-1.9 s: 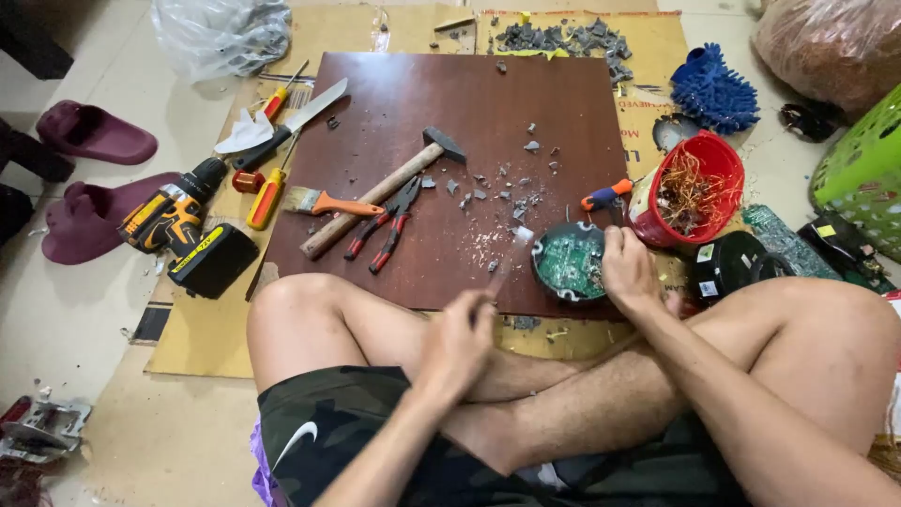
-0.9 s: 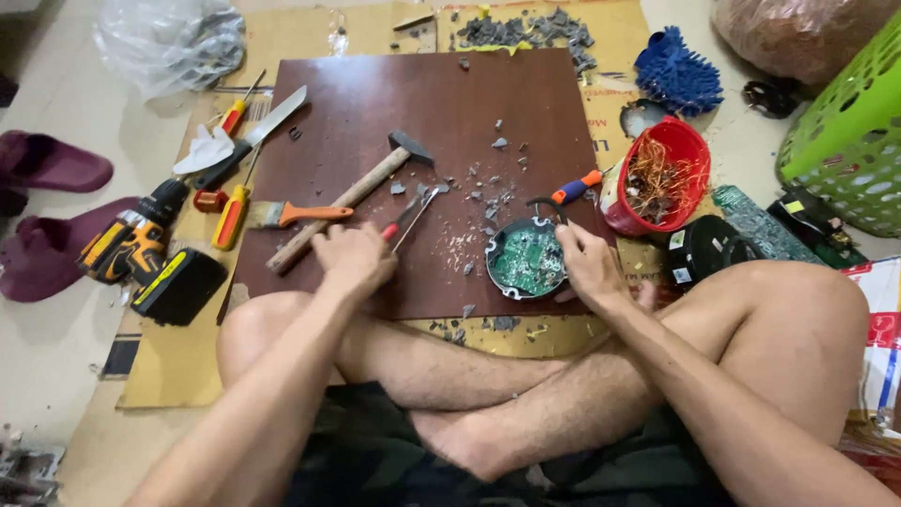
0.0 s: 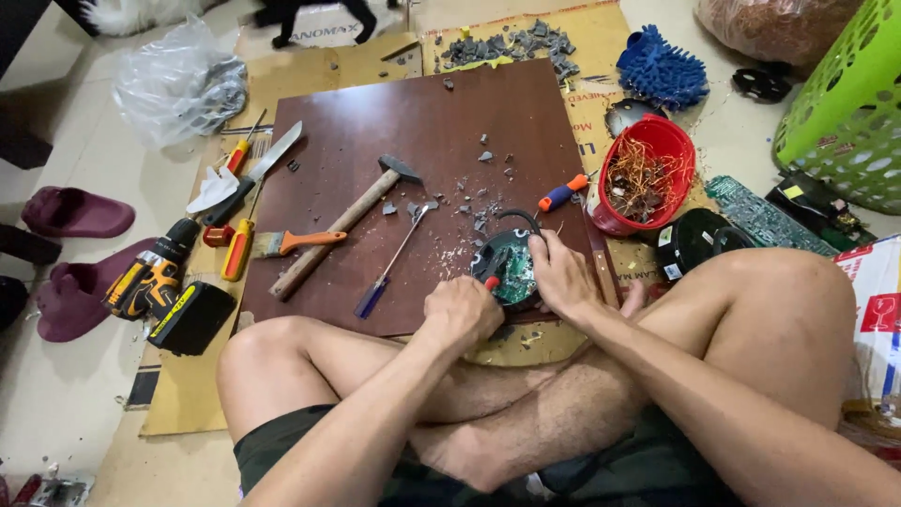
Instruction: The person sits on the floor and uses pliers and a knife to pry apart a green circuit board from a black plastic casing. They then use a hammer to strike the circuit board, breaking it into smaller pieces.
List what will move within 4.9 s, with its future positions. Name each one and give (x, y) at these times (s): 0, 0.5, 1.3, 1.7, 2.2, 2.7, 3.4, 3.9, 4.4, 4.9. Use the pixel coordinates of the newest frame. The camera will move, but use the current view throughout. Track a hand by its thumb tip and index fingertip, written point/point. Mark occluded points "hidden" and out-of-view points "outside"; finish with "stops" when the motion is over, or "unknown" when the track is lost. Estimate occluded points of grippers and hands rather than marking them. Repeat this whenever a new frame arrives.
red and black pliers: (489, 282) (475, 295) (459, 322) (460, 322) (476, 320) (470, 318) (485, 314) (490, 323) stops
round green circuit board: (512, 272) (510, 276) (512, 300) (506, 296) (512, 278) (514, 278) (513, 279) (504, 278) (504, 274) (512, 270)
round black plastic casing: (511, 272) (509, 275) (509, 296) (506, 294) (512, 278) (514, 277) (513, 279) (504, 279) (504, 275) (512, 270)
short black cable piece: (521, 215) (516, 221) (508, 257) (513, 258) (544, 227) (545, 233) (545, 241) (555, 255) (554, 256) (541, 256)
left hand: (488, 302)/(467, 299) (490, 294)/(497, 306) (483, 338)/(482, 339) (470, 347)/(470, 346) (480, 348)/(483, 346) (473, 349)/(476, 346) (490, 332)/(478, 324) (485, 318)/(480, 318) (494, 329)/(481, 326) (504, 333)/(511, 332)
right hand: (535, 244)/(532, 244) (525, 247)/(525, 242) (511, 266)/(508, 249) (517, 274)/(524, 262) (538, 240)/(550, 242) (555, 212)/(551, 220) (533, 260)/(546, 267) (536, 276)/(549, 272) stops

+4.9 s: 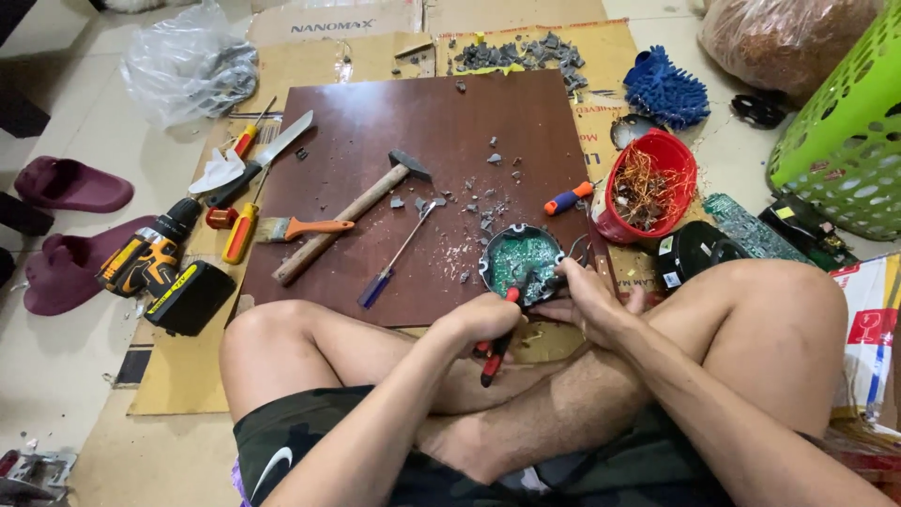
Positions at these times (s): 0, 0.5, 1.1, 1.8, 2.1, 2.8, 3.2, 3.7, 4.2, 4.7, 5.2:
red and black pliers: (507, 313) (495, 316) (501, 312) (504, 320) (504, 324) (500, 324) (494, 325) (485, 321) (504, 331) (484, 322) (475, 321)
short black cable piece: (552, 252) (540, 252) (567, 219) (552, 251) (627, 197) hidden hidden hidden hidden hidden hidden
left hand: (512, 325)/(515, 326) (512, 325)/(509, 331) (493, 343)/(497, 346) (505, 351)/(502, 346) (504, 351)/(499, 344) (492, 332)/(480, 330) (482, 323)/(474, 316) (476, 327)/(472, 298) (524, 344)/(507, 352) (497, 333)/(493, 337) (480, 344)/(477, 340)
right hand: (549, 266)/(555, 272) (531, 275)/(537, 263) (561, 234)/(568, 242) (529, 268)/(548, 238) (613, 208)/(645, 176) (551, 253)/(562, 271) (542, 264)/(556, 276) (544, 265)/(557, 274) (549, 261)/(560, 272) (536, 257)/(565, 226) (532, 287)/(523, 271)

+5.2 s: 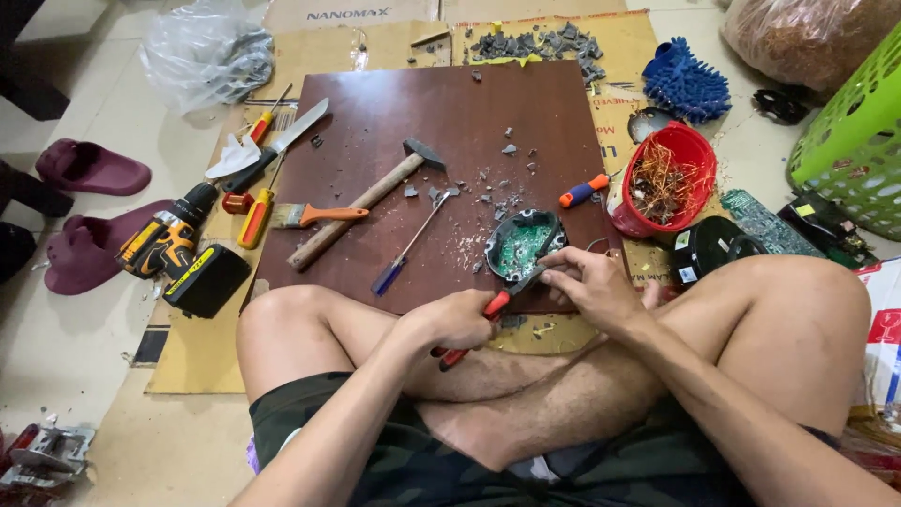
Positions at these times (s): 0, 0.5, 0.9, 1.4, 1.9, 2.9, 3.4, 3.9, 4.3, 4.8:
red and black pliers: (493, 308) (428, 265) (423, 255) (417, 254) (410, 261) stops
round green circuit board: (524, 249) (524, 249) (524, 249) (520, 263) (528, 279) (512, 299) (452, 266) (441, 273) (505, 254) (524, 261)
round black plastic casing: (525, 248) (525, 248) (525, 248) (519, 262) (529, 273) (515, 289) (555, 239) (543, 197) stops
left hand: (493, 334)/(490, 330) (455, 273)/(438, 276) (437, 285)/(414, 265) (443, 292)/(426, 278) (505, 287)/(515, 263) (523, 330)/(521, 368) (422, 244)/(414, 283) (416, 271)/(412, 307) (475, 290)/(465, 296) (447, 296)/(423, 275)
right hand: (546, 279)/(537, 263) (652, 192)/(652, 179) (560, 229)/(573, 220) (548, 249)/(547, 226) (534, 252)/(528, 232) (529, 234)/(539, 265) (608, 199)/(611, 238) (485, 239)/(479, 289) (530, 247)/(535, 248) (544, 250)/(549, 251)

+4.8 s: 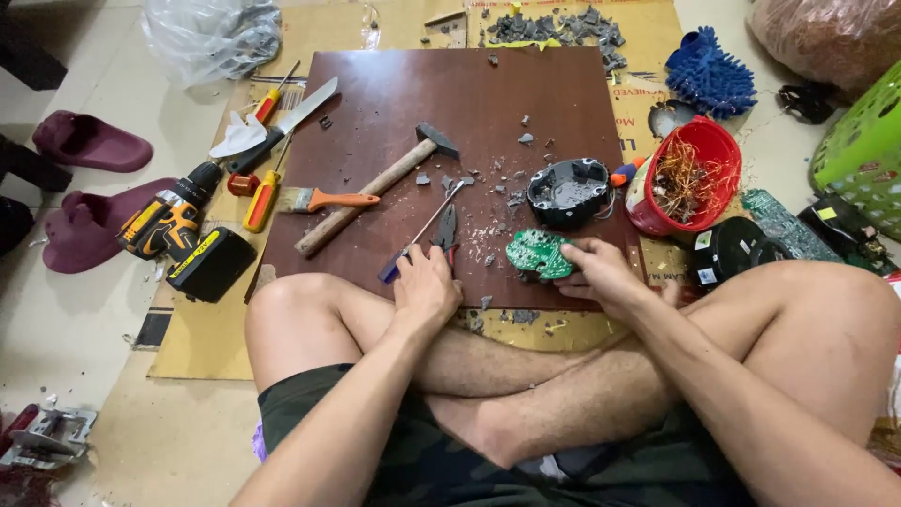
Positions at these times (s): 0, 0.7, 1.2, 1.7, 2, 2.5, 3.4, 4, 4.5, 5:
red and black pliers: (443, 242) (425, 226) stops
round green circuit board: (541, 255) (514, 258) (513, 226) (513, 226) (513, 226) (513, 226) (513, 226) (505, 212) (412, 225) (409, 225)
round black plastic casing: (569, 193) (569, 193) (569, 193) (569, 193) (569, 193) (569, 193) (569, 193) (577, 182) (587, 172) (586, 172)
long blue-handled screwdriver: (421, 234) (400, 218) (415, 212) stops
left hand: (460, 288)/(436, 265) (425, 272)/(410, 253) (505, 334)/(464, 308) (479, 303)/(478, 317) (477, 296)/(480, 306) (503, 320)/(498, 312) (504, 153)/(478, 160) (505, 208)/(501, 209) (404, 240)/(379, 225) (353, 190)/(353, 194)
right hand: (563, 244)/(566, 245) (538, 255)/(542, 235) (601, 249)/(625, 241) (569, 279)/(584, 279) (532, 329)/(544, 331) (516, 325)/(510, 310) (560, 144)/(548, 152) (581, 171)/(596, 179) (582, 182)/(610, 176) (555, 252)/(551, 252)

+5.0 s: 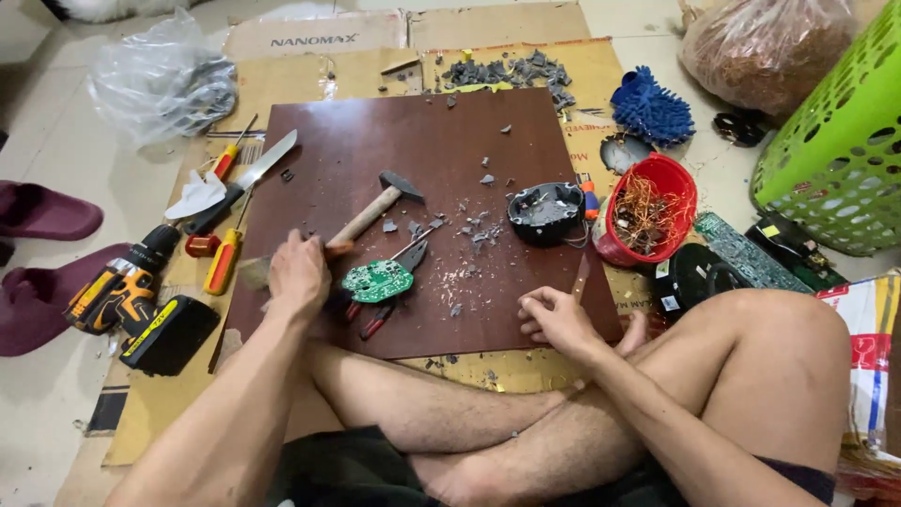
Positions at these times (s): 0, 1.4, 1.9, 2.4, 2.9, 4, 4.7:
orange-handled paintbrush: (296, 262) (483, 309) (546, 345) (466, 234) (500, 254) (383, 236) (254, 293)
wooden-handled knife: (579, 284) (579, 284) (590, 321) (604, 295) hidden (559, 329) (363, 343)
left hand: (318, 253)/(318, 256) (465, 294)/(480, 308) (536, 351)/(536, 351) (466, 242)/(467, 243) (504, 262)/(496, 256) (379, 272)/(374, 249) (360, 305)/(363, 303)
right hand: (525, 301)/(521, 300) (497, 340)/(477, 322) (560, 295)/(567, 299) (601, 290)/(599, 281) (603, 282)/(600, 277) (544, 314)/(555, 305) (373, 366)/(381, 352)

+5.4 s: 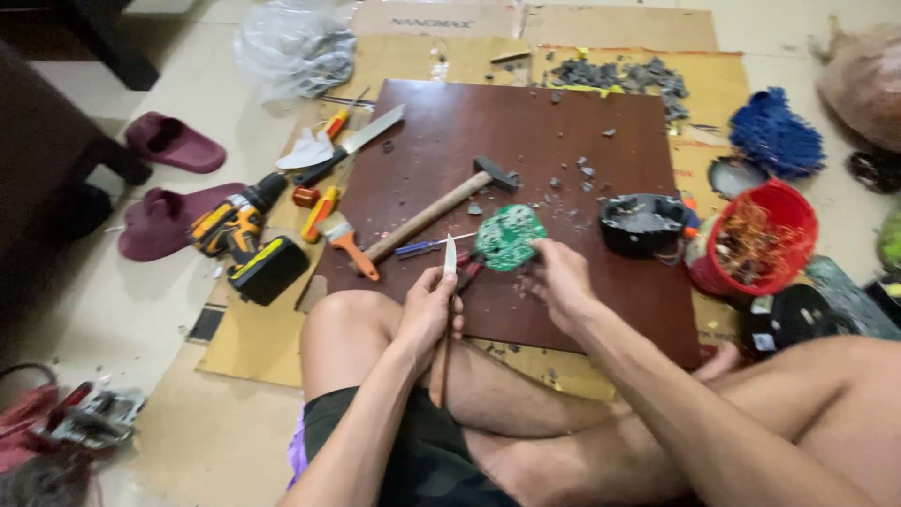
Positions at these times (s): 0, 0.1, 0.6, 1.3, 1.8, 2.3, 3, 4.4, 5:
round green circuit board: (510, 237) (553, 249) (592, 303) (578, 308) (578, 310) (587, 314) (577, 327) (579, 312) (572, 320)
wooden-handled knife: (443, 321) (454, 321) (473, 308) (472, 338) (472, 339) (473, 338) (473, 339) (449, 304) (479, 315)
left hand: (455, 275)/(458, 273) (467, 281)/(473, 279) (527, 304)/(532, 303) (528, 324)/(524, 343) (527, 329)/(527, 332) (540, 325)/(529, 327) (537, 324)/(524, 328) (507, 295)/(504, 295) (535, 323)/(526, 324)
right hand: (528, 243)/(528, 247) (573, 260)/(571, 262) (586, 322)/(605, 266) (568, 332)/(586, 277) (568, 335)/(582, 280) (582, 314)/(613, 271) (564, 346)/(571, 292) (577, 365)/(586, 346) (570, 350)/(577, 310)

